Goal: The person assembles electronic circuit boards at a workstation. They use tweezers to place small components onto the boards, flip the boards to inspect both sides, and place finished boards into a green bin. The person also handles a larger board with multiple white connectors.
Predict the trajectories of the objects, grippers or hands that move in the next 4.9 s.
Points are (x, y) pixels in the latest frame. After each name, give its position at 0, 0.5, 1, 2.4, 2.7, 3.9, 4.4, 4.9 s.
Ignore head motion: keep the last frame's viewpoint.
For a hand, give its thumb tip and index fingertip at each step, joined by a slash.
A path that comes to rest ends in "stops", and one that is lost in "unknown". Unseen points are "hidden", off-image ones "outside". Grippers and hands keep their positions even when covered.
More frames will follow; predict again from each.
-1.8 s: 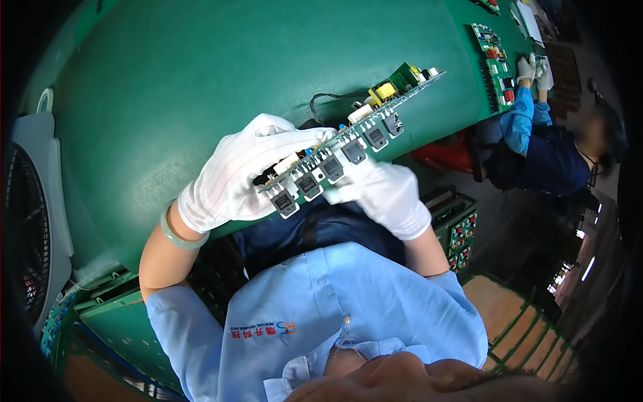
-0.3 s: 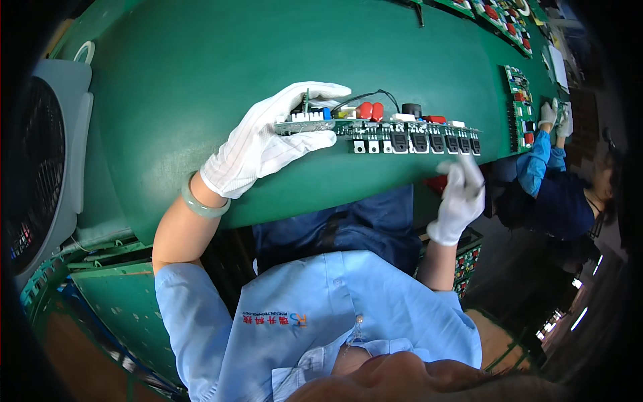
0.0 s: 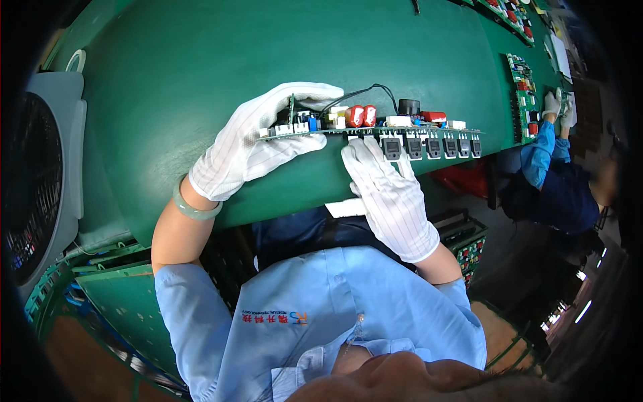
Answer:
green circuit board with rows of transistors: (374, 131) (374, 131) (375, 125) (371, 128) (370, 128) (337, 93) (336, 92) (343, 96)
small blade with white taped handle: (350, 208) (375, 213) (403, 207) (417, 158) (437, 151) (461, 120) (460, 123) (401, 156)
left hand: (324, 143)/(330, 95) (321, 134)/(326, 93) (320, 137)/(324, 89) (304, 145)/(306, 100) (314, 146)/(317, 100) (280, 86)/(283, 63) (281, 89)/(283, 59) (304, 97)/(303, 46)
right hand: (360, 194)/(351, 153) (386, 197)/(376, 162) (408, 191)/(403, 157) (412, 171)/(427, 164) (435, 162)/(442, 158) (429, 110)/(417, 91) (429, 115)/(422, 97) (410, 147)/(406, 123)

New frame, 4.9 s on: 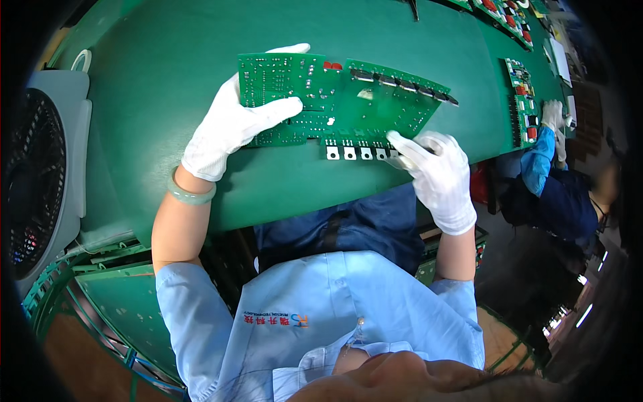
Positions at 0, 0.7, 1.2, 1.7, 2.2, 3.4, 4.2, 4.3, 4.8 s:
green circuit board with rows of transistors: (342, 103) (343, 98) (342, 98) (342, 98) (344, 99) (341, 102) (324, 95) (311, 90) (279, 79)
right hand: (408, 153)/(404, 129) (397, 152)/(381, 123) (396, 151)/(381, 125) (396, 151)/(379, 129) (393, 153)/(378, 131) (395, 155)/(380, 134) (368, 155)/(376, 152) (396, 155)/(396, 146) (418, 107)/(440, 139)

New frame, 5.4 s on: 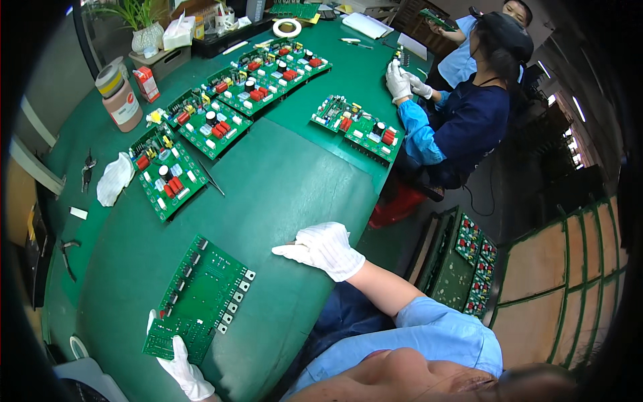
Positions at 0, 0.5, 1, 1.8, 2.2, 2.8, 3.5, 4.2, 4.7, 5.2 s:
green circuit board with rows of transistors: (199, 301) (202, 301) (207, 298) (208, 310) (209, 300) (194, 298) (191, 284) stops
small blade with white taped handle: hidden hidden hidden hidden (308, 243) (279, 311) (265, 305) stops
left hand: (176, 336)/(153, 320) (189, 343)/(150, 309) (193, 342)/(153, 309) (189, 365)/(149, 315) (184, 338)/(167, 313) (172, 323)/(133, 304) (167, 318)/(131, 303) (153, 301)/(126, 289) (142, 302)/(122, 288) (124, 310)/(118, 303)
right hand: (279, 253)/(312, 252) (277, 252)/(306, 249) (276, 249)/(301, 244) (273, 247)/(299, 241) (307, 250)/(298, 237) (277, 303)/(263, 301) (268, 303)/(254, 299) stops

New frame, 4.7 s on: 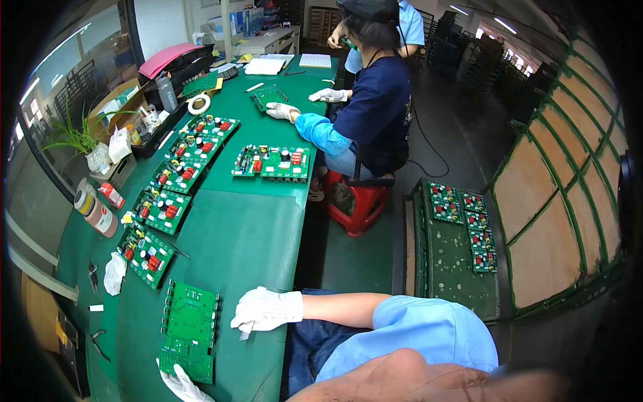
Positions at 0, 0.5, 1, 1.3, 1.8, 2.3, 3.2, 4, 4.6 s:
small blade with white taped handle: (246, 330) (246, 329) (249, 331) (246, 333) (246, 329) (251, 320) (249, 315) (249, 330) (238, 325)
left hand: (168, 363)/(149, 358) (154, 371)/(149, 370) (155, 381)/(151, 371) (152, 384)/(152, 373) (156, 393)/(149, 386) outside outside outside (231, 353)/(233, 354)

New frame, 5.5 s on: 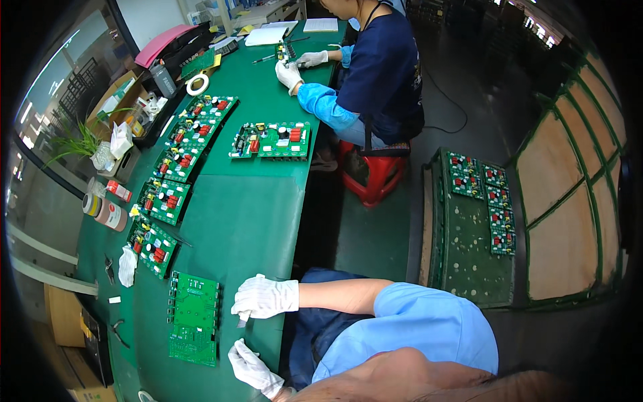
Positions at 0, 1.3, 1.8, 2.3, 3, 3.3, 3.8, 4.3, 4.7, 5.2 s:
small blade with white taped handle: (244, 318) (244, 319) (244, 319) (244, 319) (245, 317) (245, 317) (246, 313) (247, 307) (269, 288) (399, 120)
left hand: (237, 343)/(240, 343) (237, 344)/(240, 345) (237, 345)/(241, 345) (238, 344)/(241, 345) (239, 342)/(242, 345) (240, 342)/(242, 344) (241, 339)/(245, 341) (241, 337)/(244, 337) (240, 334)/(244, 334) (245, 299)/(243, 303)
right hand: (247, 318)/(242, 313) (247, 318)/(242, 313) (247, 319)/(242, 313) (247, 317)/(240, 313) (246, 317)/(240, 312) (247, 316)/(241, 312) (247, 313)/(241, 310) (247, 307)/(238, 302) (269, 291)/(257, 283) (415, 124)/(408, 115)

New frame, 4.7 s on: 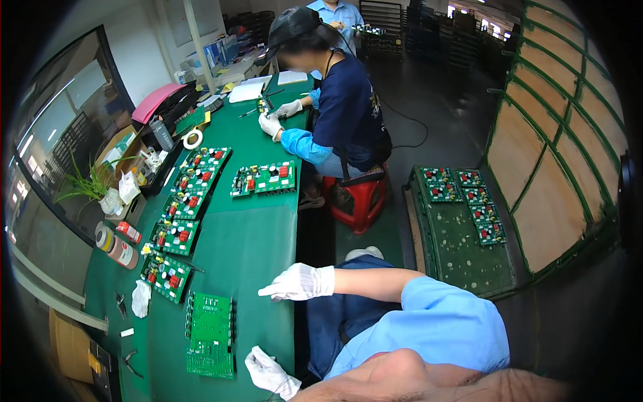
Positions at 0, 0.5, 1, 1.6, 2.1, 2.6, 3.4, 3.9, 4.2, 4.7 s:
small blade with white taped handle: (276, 297) (362, 144) (404, 66) (388, 51) (383, 54) (425, 56) (430, 45) (339, 41) (249, 171) (266, 233)
large circuit board with white connectors: (369, 30) (369, 30) (369, 30) (369, 30) (366, 32) (398, 29) (401, 19) (302, 55) (256, 222) (256, 277)
left hand: (254, 349)/(257, 351) (255, 313)/(254, 319) (286, 213)/(283, 223) (325, 178)/(322, 190) (339, 187)/(337, 198) (345, 195)/(342, 205) (358, 126)/(349, 126) (351, 185)/(339, 190) (369, 305)/(359, 324) (249, 347)/(226, 342)
right hand: (277, 300)/(265, 294) (375, 144)/(369, 139) (397, 64)/(395, 65) (378, 49)/(380, 52) (373, 52)/(372, 53) (418, 56)/(419, 61) (428, 50)/(425, 50) (342, 55)/(326, 56) (264, 184)/(257, 197) (271, 242)/(264, 252)

